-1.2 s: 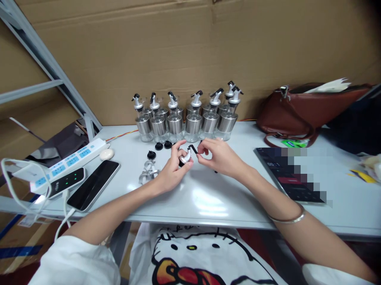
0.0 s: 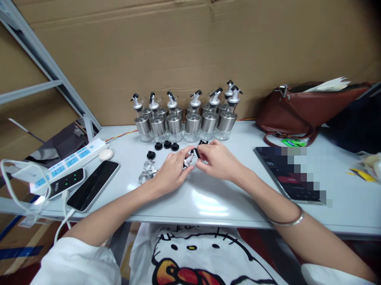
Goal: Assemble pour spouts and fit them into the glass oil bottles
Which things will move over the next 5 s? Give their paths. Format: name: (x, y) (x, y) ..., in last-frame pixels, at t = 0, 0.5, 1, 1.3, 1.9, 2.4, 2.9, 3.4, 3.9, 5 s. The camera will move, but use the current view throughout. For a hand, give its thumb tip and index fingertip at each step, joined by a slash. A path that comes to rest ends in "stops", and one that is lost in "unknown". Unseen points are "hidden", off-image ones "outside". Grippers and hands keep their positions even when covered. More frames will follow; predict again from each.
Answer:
silver pour spout with black stopper: (190, 159) (190, 159) (189, 159) (188, 160) (184, 154) (189, 162) (192, 159) (216, 124) (219, 70) outside
black spout lever: (196, 152) (195, 152) (194, 151) (194, 151) (188, 144) (193, 154) (202, 151) (225, 115) (213, 64) outside
left hand: (191, 166)/(195, 148) (192, 166)/(195, 147) (194, 167)/(194, 146) (197, 169)/(195, 147) (194, 164)/(186, 135) (196, 168)/(190, 141) (193, 168)/(197, 151) (213, 213)/(219, 175) (217, 224)/(222, 190) (214, 219)/(221, 192)
right hand: (198, 161)/(203, 161) (197, 161)/(201, 164) (197, 162)/(203, 167) (189, 177)/(201, 168) (184, 166)/(193, 161) (186, 157)/(197, 164) (193, 154)/(196, 165) (215, 116)/(212, 123) (214, 88)/(215, 81) outside

